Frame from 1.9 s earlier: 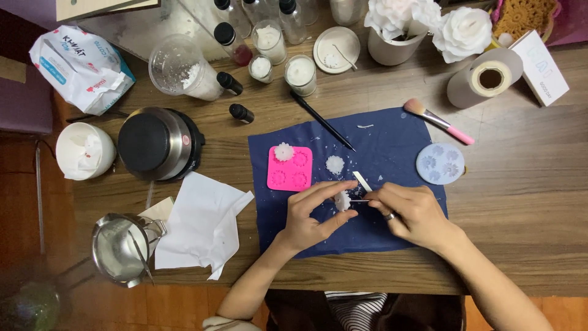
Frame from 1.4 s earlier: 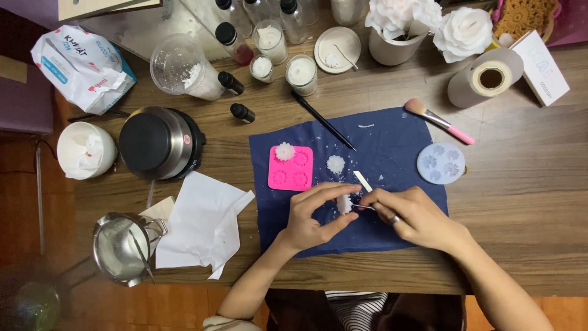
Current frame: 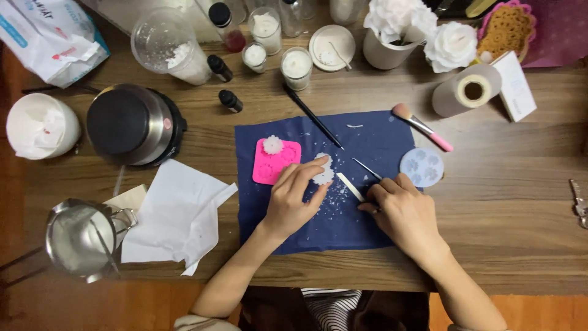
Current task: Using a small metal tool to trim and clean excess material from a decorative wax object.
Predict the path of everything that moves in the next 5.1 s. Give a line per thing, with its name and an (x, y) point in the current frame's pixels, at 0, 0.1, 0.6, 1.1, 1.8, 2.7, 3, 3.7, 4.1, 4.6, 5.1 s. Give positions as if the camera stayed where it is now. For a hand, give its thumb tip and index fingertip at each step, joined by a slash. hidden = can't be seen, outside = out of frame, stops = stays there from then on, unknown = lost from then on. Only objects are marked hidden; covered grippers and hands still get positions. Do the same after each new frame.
white wax flower: (323, 175) (324, 176) (326, 177) (326, 173) (328, 187) (330, 192) (332, 193) (333, 194) (336, 196) (338, 199) (340, 201)
flat metal blade: (351, 188) (351, 188) (352, 189) (367, 181) (354, 190) (350, 188) (354, 189) (356, 190) (359, 191) stops
left hand: (329, 179)/(327, 170) (327, 179)/(327, 170) (330, 181)/(331, 173) (329, 184)/(327, 166) (336, 194)/(325, 172) (338, 195)/(328, 184) (342, 196)/(333, 186) (342, 196)/(332, 186) (344, 200)/(337, 188) (347, 205)/(343, 191) (349, 211)/(338, 194)
right hand: (365, 211)/(375, 202) (368, 210)/(374, 206) (367, 205)/(376, 201) (396, 172)/(399, 176) (373, 174)/(365, 189) (372, 173)/(361, 187) (375, 173)/(366, 187) (379, 174)/(372, 186) (382, 174)/(376, 186) stops

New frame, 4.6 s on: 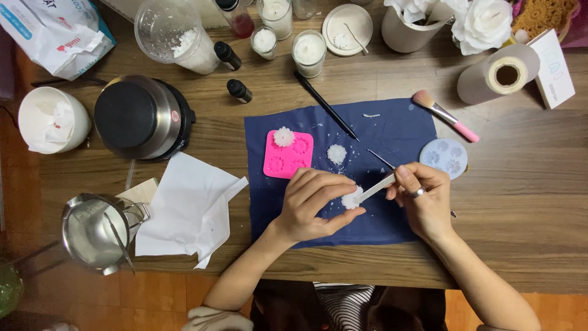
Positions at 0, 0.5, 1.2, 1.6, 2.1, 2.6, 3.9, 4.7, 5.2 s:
white wax flower: (352, 198) (354, 200) (354, 201) (356, 202) (358, 204) (356, 203) (342, 191) (348, 203) (340, 183)
flat metal blade: (377, 188) (379, 189) (378, 190) (379, 191) (381, 191) (379, 192) (390, 190) (392, 181) (369, 177)
left hand: (361, 203)/(358, 189) (364, 210)/(352, 193) (366, 219)/(352, 192) (364, 222)/(356, 191) (364, 224)/(363, 192) (359, 218)/(364, 189) (336, 189)/(347, 175) (349, 194)/(363, 178) (337, 181)/(350, 171)
right hand: (401, 167)/(393, 182) (401, 169)/(393, 184) (400, 170)/(391, 186) (401, 170)/(392, 185) (402, 170)/(394, 185) (402, 171)/(394, 185) (418, 166)/(420, 190) (427, 176)/(422, 190) (385, 181)/(392, 182)

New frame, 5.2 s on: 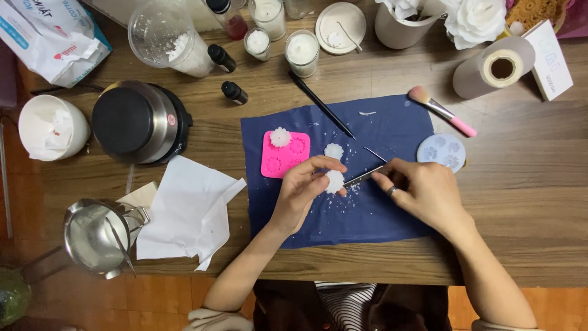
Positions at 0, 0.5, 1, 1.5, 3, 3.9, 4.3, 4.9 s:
white wax flower: (334, 181) (329, 179) (331, 178) (329, 176) (339, 183) (339, 194) (340, 185) (342, 182)
thin metal carving tool: (404, 176) (406, 169) (412, 175) (391, 189) (400, 194) (392, 201) (392, 194) (399, 195)
left hand: (330, 179)/(344, 169) (321, 174)/(336, 167) (321, 173)/(339, 168) (326, 179)/(336, 165) (353, 197)/(340, 169) (351, 206)/(340, 182) (343, 196)/(338, 169) (346, 193)/(340, 167)
right hand: (380, 178)/(387, 179) (400, 169)/(415, 158) (403, 169)/(411, 162) (387, 187)/(384, 186) (380, 191)/(386, 200) (375, 201)/(368, 200) (378, 194)/(371, 192) (381, 192)/(375, 194)

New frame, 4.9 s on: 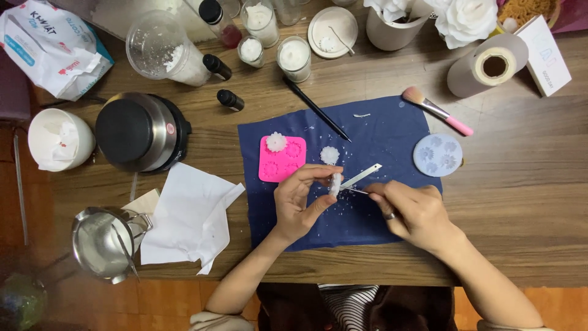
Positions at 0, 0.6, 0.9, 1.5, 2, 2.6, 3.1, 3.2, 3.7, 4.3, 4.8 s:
white wax flower: (335, 185) (335, 187) (320, 182) (314, 184) hidden hidden hidden hidden hidden hidden hidden
white wax flower: (276, 143) (276, 143) (276, 143) (276, 143) (276, 143) (276, 143) (276, 143) (276, 143) (284, 140) (285, 44) (290, 46)
thin metal carving tool: (389, 197) (387, 201) (391, 200) (424, 189) (430, 192) (421, 193) (423, 195) (426, 196) (424, 204) (414, 209) (413, 211)
left hand: (340, 196)/(333, 170) (338, 198)/(334, 175) (312, 185)/(324, 167) (299, 183)/(319, 168) (278, 152)/(272, 131) (280, 150)/(275, 127) (284, 150)/(274, 123) (285, 151)/(276, 123) (293, 148)/(290, 123) (299, 57)/(296, 33) (302, 60)/(299, 31)
right hand: (375, 194)/(369, 196) (371, 194)/(363, 198) (369, 198)/(365, 201) (369, 196)/(390, 194) (365, 182)/(379, 185) (370, 180)/(373, 181) (363, 189)/(373, 190) (362, 192)/(373, 192) (356, 208)/(374, 205) (349, 216)/(372, 217) (353, 220)/(365, 216)

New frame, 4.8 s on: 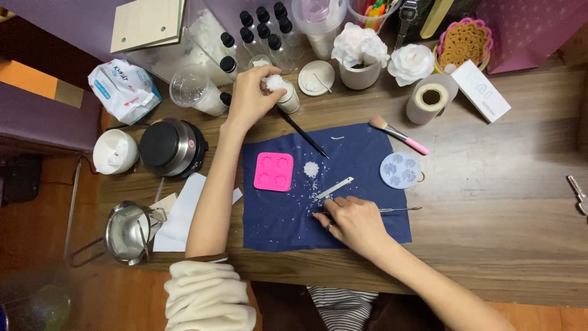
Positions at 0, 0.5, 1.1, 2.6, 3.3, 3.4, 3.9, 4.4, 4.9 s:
white wax flower: (275, 84) (311, 72) (309, 68) (296, 76) stops
thin metal carving tool: (370, 211) (368, 212) (369, 212) (356, 199) (345, 206) (345, 204) (347, 201) (327, 193) (255, 178)
left hand: (282, 92)/(279, 73) (316, 81)/(316, 63) (312, 77)/(311, 61) (308, 199)/(310, 194) (289, 196)/(283, 204) (287, 189)/(284, 199) (306, 202)/(305, 195) (276, 182)/(277, 200) (286, 181)/(292, 165)
right hand: (319, 215)/(331, 214) (319, 218)/(331, 214) (317, 217)/(331, 216) (328, 199)/(320, 186) (320, 206)/(318, 204) (321, 205)/(319, 204) (321, 208)/(318, 206) (329, 192)/(329, 192) (232, 199)/(222, 193)

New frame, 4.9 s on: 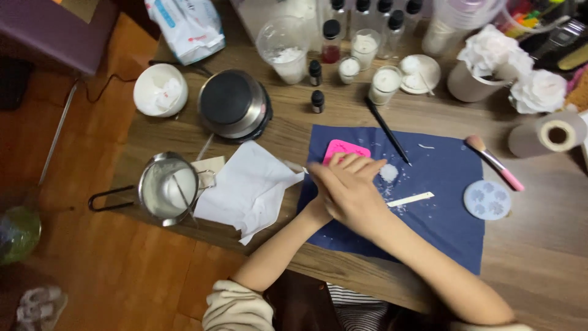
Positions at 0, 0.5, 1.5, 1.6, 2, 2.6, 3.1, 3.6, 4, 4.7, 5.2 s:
thin metal carving tool: (348, 168) (274, 133) (275, 134) (275, 134) (279, 136) (323, 156) (321, 173) (320, 170) (305, 177) (315, 167) (287, 125)
white tissue sheet: (246, 190) (246, 190) (246, 190) (246, 190) (246, 190) (246, 190) (247, 185) (247, 184) (249, 184) (258, 180) (253, 180)
left hand: (374, 178)/(384, 163) (375, 173)/(377, 153) (373, 174)/(377, 153) (373, 174)/(377, 153) (375, 177)/(378, 152) (288, 190)/(270, 175) (281, 185)/(275, 191) (281, 187)/(281, 188) (255, 181)/(263, 191) (268, 180)/(272, 187) (274, 179)/(276, 179)
right hand: (328, 187)/(320, 177) (291, 148)/(283, 143) (295, 150)/(284, 139) (295, 152)/(283, 138) (292, 146)/(286, 143) (342, 156)/(339, 162) (335, 175)/(331, 176) (333, 170)/(329, 175) (311, 180)/(318, 185) (330, 167)/(326, 174) (309, 143)/(293, 130)

